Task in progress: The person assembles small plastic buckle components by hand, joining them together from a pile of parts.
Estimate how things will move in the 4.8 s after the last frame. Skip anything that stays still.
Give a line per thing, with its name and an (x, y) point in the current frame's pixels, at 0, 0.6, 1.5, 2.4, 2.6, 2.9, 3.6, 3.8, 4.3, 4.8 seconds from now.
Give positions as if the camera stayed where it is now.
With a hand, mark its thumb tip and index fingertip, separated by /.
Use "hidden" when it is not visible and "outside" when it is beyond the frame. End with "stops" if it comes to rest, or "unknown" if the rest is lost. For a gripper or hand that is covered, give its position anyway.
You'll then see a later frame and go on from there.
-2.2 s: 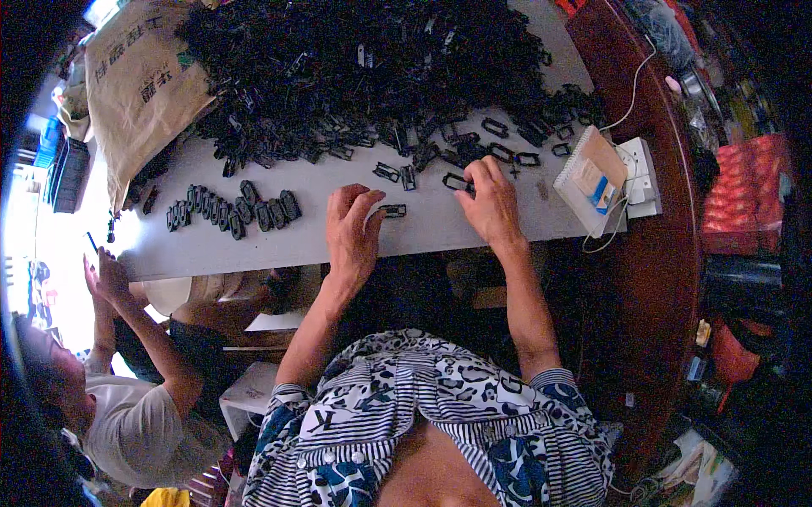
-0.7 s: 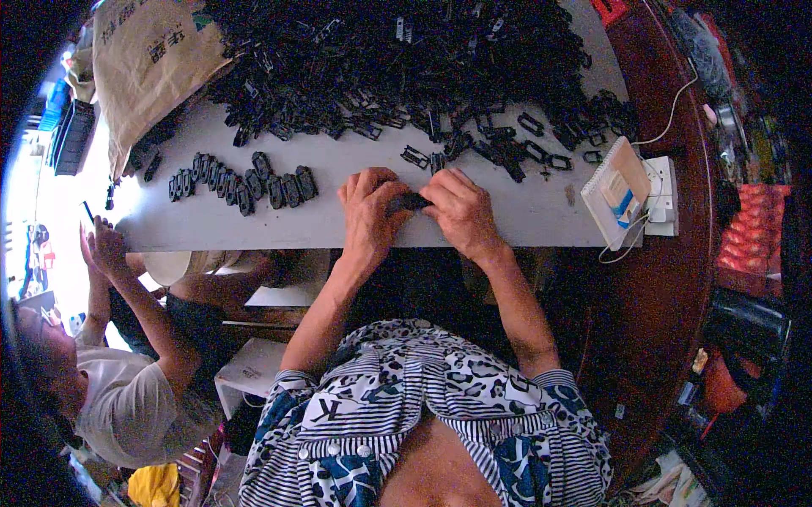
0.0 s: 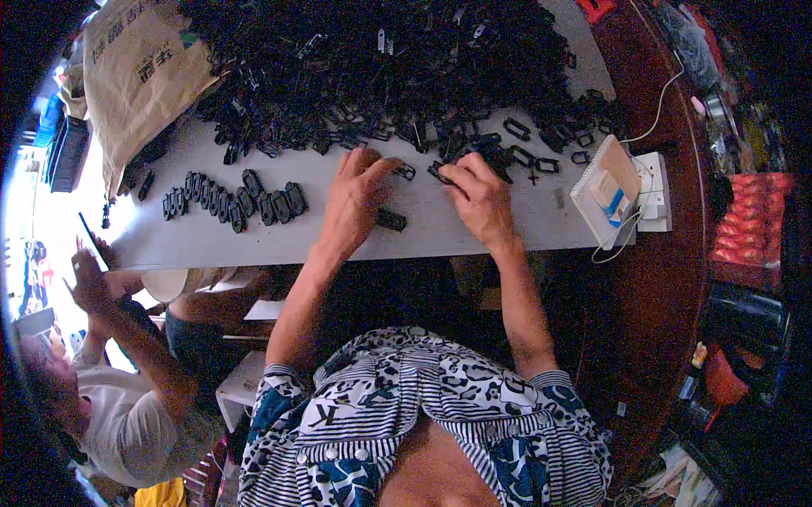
black plastic buckle insert: (402, 171) (400, 171) hidden (397, 175) (397, 175) (397, 175) (397, 175) (391, 175) (384, 177) (395, 180)
black plastic buckle frame: hidden (467, 146) (442, 146) (419, 142) (435, 149) (440, 152) (446, 149) (427, 168) (392, 176) (396, 180)
left hand: (387, 191)/(394, 165) (395, 181)/(400, 166) (442, 151)/(443, 130) (391, 132)/(392, 135) (417, 157)/(416, 149) (418, 172)/(417, 160) (402, 181)/(398, 160) (384, 183)/(382, 159) (385, 188)/(383, 165) (386, 194)/(388, 164)
right hand: (449, 184)/(449, 171) (453, 149)/(466, 146) (448, 164)/(447, 141) (479, 138)/(491, 122) (431, 163)/(432, 155) (436, 160)/(430, 145) (433, 152)/(430, 148) (417, 176)/(430, 158) (410, 187)/(406, 165) (416, 187)/(413, 174)

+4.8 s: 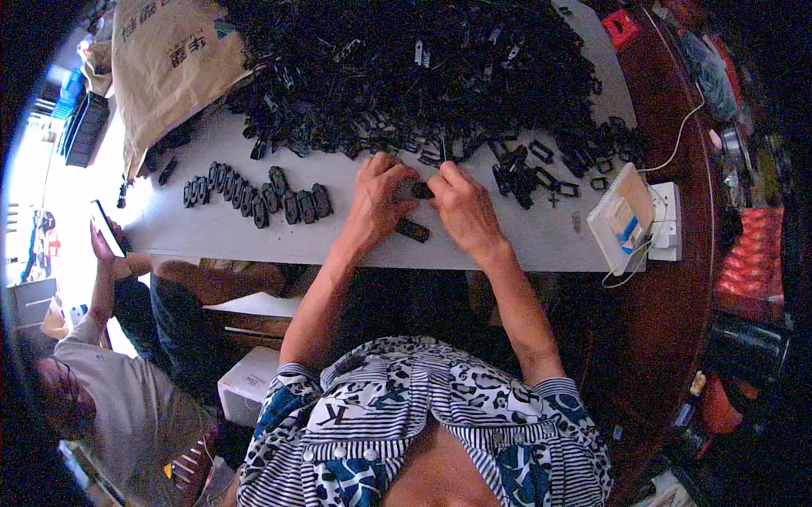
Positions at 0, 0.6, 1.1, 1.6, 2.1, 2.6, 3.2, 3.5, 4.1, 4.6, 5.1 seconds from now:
black plastic buckle insert: (419, 190) (415, 213) stops
black plastic buckle frame: (421, 190) (415, 213) stops
black plastic buckle insert: hidden (459, 190) (480, 177) (471, 179) (461, 181) (461, 181) (454, 179) (457, 180) (424, 201) (432, 204) (432, 204)
black plastic buckle frame: hidden hidden hidden hidden (492, 148) (494, 196) (474, 182) (466, 180) (426, 201) (432, 204) (432, 204)
black plastic buckle insert: hidden hidden hidden hidden hidden hidden (371, 171) (371, 171) (375, 171) (383, 172) (446, 180)
black plastic buckle frame: hidden hidden hidden hidden hidden hidden hidden hidden hidden (467, 152) (479, 165)
left hand: (408, 202)/(412, 173) (415, 191)/(422, 178) (419, 145)/(430, 134) (411, 136)/(426, 124) (441, 133)/(452, 126) (416, 142)/(429, 129) (439, 185)/(448, 169) (440, 184)/(448, 167) (359, 173)/(365, 156) (379, 180)/(382, 165) (433, 175)/(441, 174)
right hand: (437, 198)/(435, 185) (460, 202)/(464, 181) (481, 189)/(486, 170) (455, 167)/(461, 145) (475, 158)/(487, 141) (486, 212)/(498, 191) (468, 193)/(473, 172) (466, 192)/(467, 173) (434, 203)/(433, 187) (456, 181)/(465, 173) (480, 173)/(487, 168)

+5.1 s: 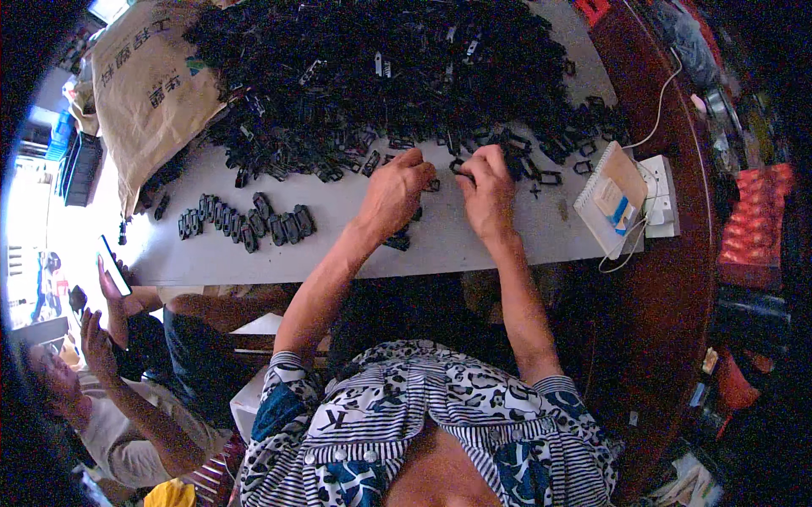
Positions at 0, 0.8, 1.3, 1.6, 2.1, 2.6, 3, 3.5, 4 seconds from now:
black plastic buckle insert: (397, 241) (397, 241) (397, 241) (397, 241) (393, 242) (335, 221) (321, 220) (315, 224) (309, 227)
black plastic buckle frame: (397, 241) (397, 241) (397, 241) (397, 241) (393, 242) (335, 221) (321, 220) (315, 224) (309, 227)
black plastic buckle insert: (392, 222) (392, 222) (392, 222) (392, 222) (387, 224) (350, 210) (334, 208) (327, 210) (320, 213)
black plastic buckle frame: (392, 222) (392, 222) (392, 222) (392, 222) (387, 224) (350, 210) (334, 208) (327, 210) (320, 213)
black plastic buckle insert: (415, 213) (415, 213) (415, 213) (415, 213) (397, 212) (366, 210) (348, 209) (341, 211) (335, 212)
black plastic buckle frame: (415, 213) (415, 213) (415, 213) (415, 213) (397, 212) (366, 210) (348, 209) (341, 211) (335, 212)
black plastic buckle insert: (429, 185) (429, 186) (428, 187) (425, 191) (409, 198) (383, 206) (366, 208) (358, 210) (350, 211)
black plastic buckle frame: (459, 166) (458, 189) (434, 187) (425, 191) (409, 198) (382, 207) (366, 208) (358, 210) (350, 211)
black plastic buckle insert: hidden hidden hidden (371, 163) (371, 163) (371, 163) (371, 163) (403, 186) (424, 199)
left hand: (415, 182)/(422, 179) (413, 190)/(420, 173) (413, 189)/(416, 172) (374, 207)/(374, 187) (388, 256)/(395, 232) (335, 241)/(354, 218) (313, 239)/(334, 214) (371, 215)/(386, 186) (414, 206)/(422, 179)
right hand: (462, 174)/(467, 168) (460, 201)/(465, 180) (445, 198)/(444, 179) (435, 200)/(433, 181) (417, 208)/(419, 192) (391, 221)/(397, 203) (380, 225)/(384, 210) (417, 199)/(418, 187) (485, 172)/(492, 160)

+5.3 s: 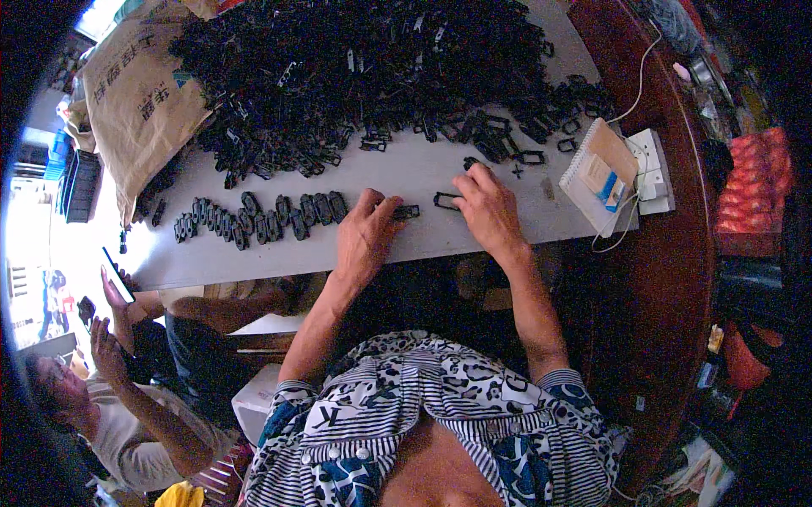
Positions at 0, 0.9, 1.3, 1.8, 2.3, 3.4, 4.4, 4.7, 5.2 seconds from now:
black plastic buckle frame: (448, 200) (417, 187) (430, 177) (405, 208) (402, 208) (409, 213) stops
black plastic buckle frame: hidden (480, 164) (480, 164) (480, 164) (480, 164) (464, 160) (421, 171) (417, 171) (415, 181)
left hand: (400, 225)/(398, 199) (413, 192)/(420, 177) (407, 207)/(406, 181) (395, 221)/(393, 201) (397, 223)/(401, 201) (400, 180)/(406, 164) (408, 167)/(409, 163) (387, 184)/(387, 158) (399, 191)/(407, 169)
right hand: (454, 200)/(460, 187) (419, 201)/(417, 172) (420, 198)/(423, 171) (422, 220)/(417, 199) (423, 218)/(428, 211) (460, 164)/(467, 155) (417, 181)/(422, 155) (419, 178)/(421, 154) (431, 194)/(428, 175)

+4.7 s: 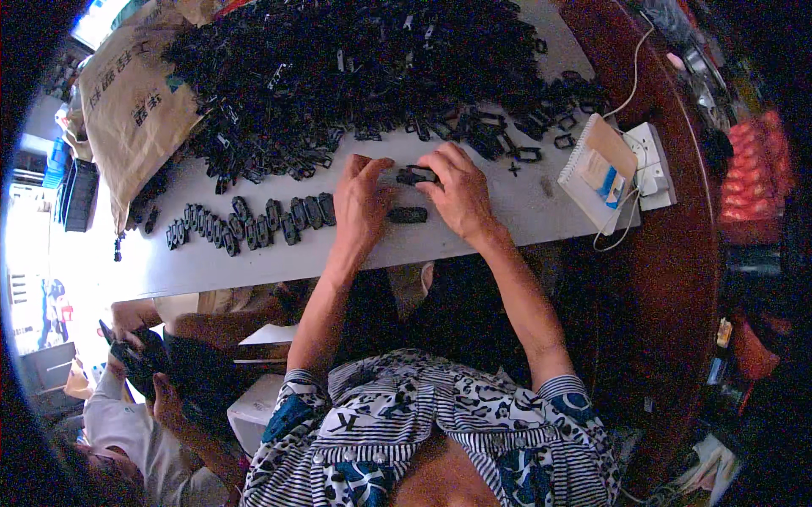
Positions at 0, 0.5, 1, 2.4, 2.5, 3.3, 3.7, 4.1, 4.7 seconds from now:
black plastic buckle insert: (407, 177) (417, 183) (419, 205) stops
black plastic buckle frame: (422, 174) (421, 184) (419, 205) stops
black plastic buckle insert: hidden hidden hidden (445, 163) (438, 166) (429, 168) (428, 167) (427, 166) (425, 175)
black plastic buckle frame: hidden hidden (432, 153) (433, 201) (433, 201) (459, 188) (449, 178) (443, 161) (430, 178)
left hand: (389, 191)/(389, 164) (402, 198)/(411, 175) (398, 202)/(415, 183) (393, 184)/(404, 161) (401, 183)/(409, 162) (419, 182)/(419, 161) (448, 193)/(448, 175) (427, 175)/(421, 163) (416, 189)/(421, 170)
right hand: (423, 184)/(425, 160) (435, 201)/(431, 181) (436, 157)/(448, 149) (450, 177)/(448, 157) (447, 175)/(443, 159) (467, 196)/(470, 176) (454, 197)/(450, 171) (441, 178)/(442, 152) (443, 190)/(440, 169)

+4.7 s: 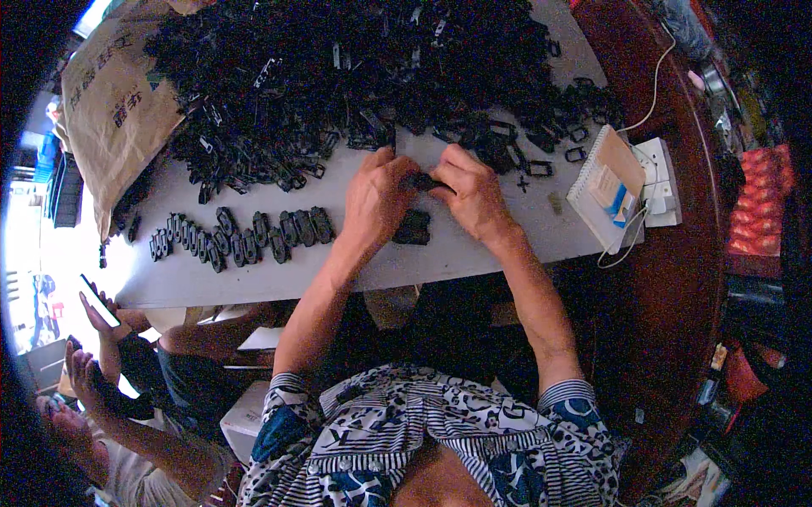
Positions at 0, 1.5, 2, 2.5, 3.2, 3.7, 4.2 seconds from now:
black plastic buckle insert: (419, 181) (412, 201) stops
black plastic buckle frame: (424, 181) (412, 201) stops
black plastic buckle insert: hidden hidden (414, 153) (415, 161) (412, 166) (412, 168) (419, 173)
black plastic buckle frame: hidden (452, 146) (450, 148) (449, 157) (419, 166) (416, 168) (419, 173)
left hand: (408, 191)/(414, 171) (395, 135)/(398, 125) (405, 156)/(416, 148) (401, 171)/(406, 149) (401, 178)/(405, 156) (406, 179)/(409, 156) (400, 180)/(403, 161)
right hand: (436, 192)/(434, 170) (451, 131)/(448, 130) (448, 161)/(440, 145) (447, 167)/(450, 147) (432, 173)/(431, 153) (432, 174)/(437, 166) (434, 182)/(432, 168)

